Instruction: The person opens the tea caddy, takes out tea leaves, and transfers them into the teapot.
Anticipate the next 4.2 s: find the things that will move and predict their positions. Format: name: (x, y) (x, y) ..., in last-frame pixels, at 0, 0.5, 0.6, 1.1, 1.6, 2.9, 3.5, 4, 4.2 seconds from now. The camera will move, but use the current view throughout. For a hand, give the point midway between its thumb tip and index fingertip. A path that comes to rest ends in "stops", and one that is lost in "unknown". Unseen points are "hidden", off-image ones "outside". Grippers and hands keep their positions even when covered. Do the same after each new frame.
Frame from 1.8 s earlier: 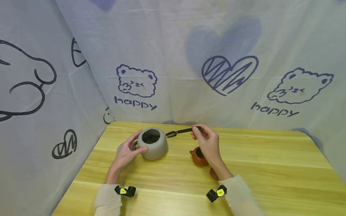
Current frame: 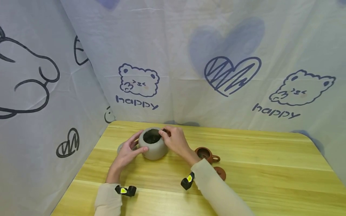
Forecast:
black tea scoop: (159, 134) (160, 134) (161, 134) (163, 134) (164, 131) (189, 132) (207, 141) (218, 145) (219, 146)
right hand: (159, 132) (162, 131) (163, 130) (167, 128) (169, 126) (196, 125) (215, 134) (224, 138) (225, 140)

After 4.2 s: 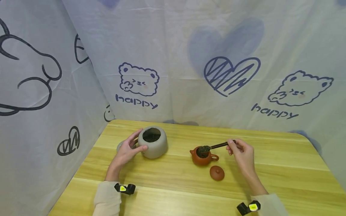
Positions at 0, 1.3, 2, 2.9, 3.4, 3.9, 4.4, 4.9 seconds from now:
black tea scoop: (218, 146) (219, 146) (234, 147) (249, 159) (249, 164) (246, 164) stops
left hand: (145, 136) (145, 136) (146, 136) (161, 135) (178, 141) (187, 148) (192, 150) (195, 150)
right hand: (224, 139) (224, 141) (239, 144) (252, 159) (249, 165) (246, 168) (241, 170) (238, 166)

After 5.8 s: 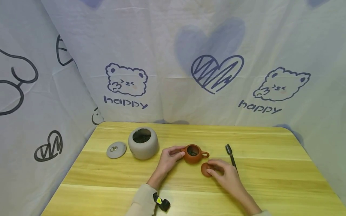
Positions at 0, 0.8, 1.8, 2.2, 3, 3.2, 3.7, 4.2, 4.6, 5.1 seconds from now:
red clay teapot lid: (207, 169) (205, 167) (198, 154) (194, 151) stops
left hand: (183, 148) (182, 146) (182, 148) (182, 147) (182, 147) (182, 148) (182, 147) (180, 146) (172, 141) (142, 131)
right hand: (204, 163) (201, 160) (194, 149) (191, 146) (189, 144) (189, 145) (189, 146) (190, 143) (187, 137) (174, 134)

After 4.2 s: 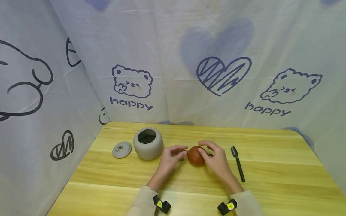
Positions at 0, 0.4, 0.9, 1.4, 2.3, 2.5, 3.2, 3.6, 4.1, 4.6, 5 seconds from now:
gray tea caddy lid: (122, 149) (122, 149) (122, 149) (122, 149) (122, 149) (123, 151) (123, 150) (122, 152) (121, 148) (123, 143) (128, 140)
left hand: (185, 147) (177, 142) (148, 132) (126, 130) (121, 143) (121, 145) (122, 145) (121, 144) (119, 141) (121, 137) (126, 134)
right hand: (195, 145) (193, 138) (179, 136) (168, 136) (159, 140) stops

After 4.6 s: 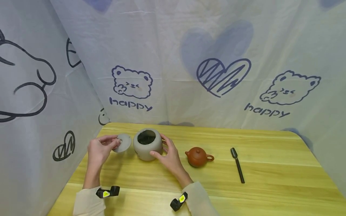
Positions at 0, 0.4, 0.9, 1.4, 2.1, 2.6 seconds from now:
gray tea caddy lid: (122, 143) (127, 140) (133, 143) (138, 142) (147, 139) (148, 138)
left hand: (120, 137) (125, 134) (131, 134) (135, 133) (144, 129) (145, 130)

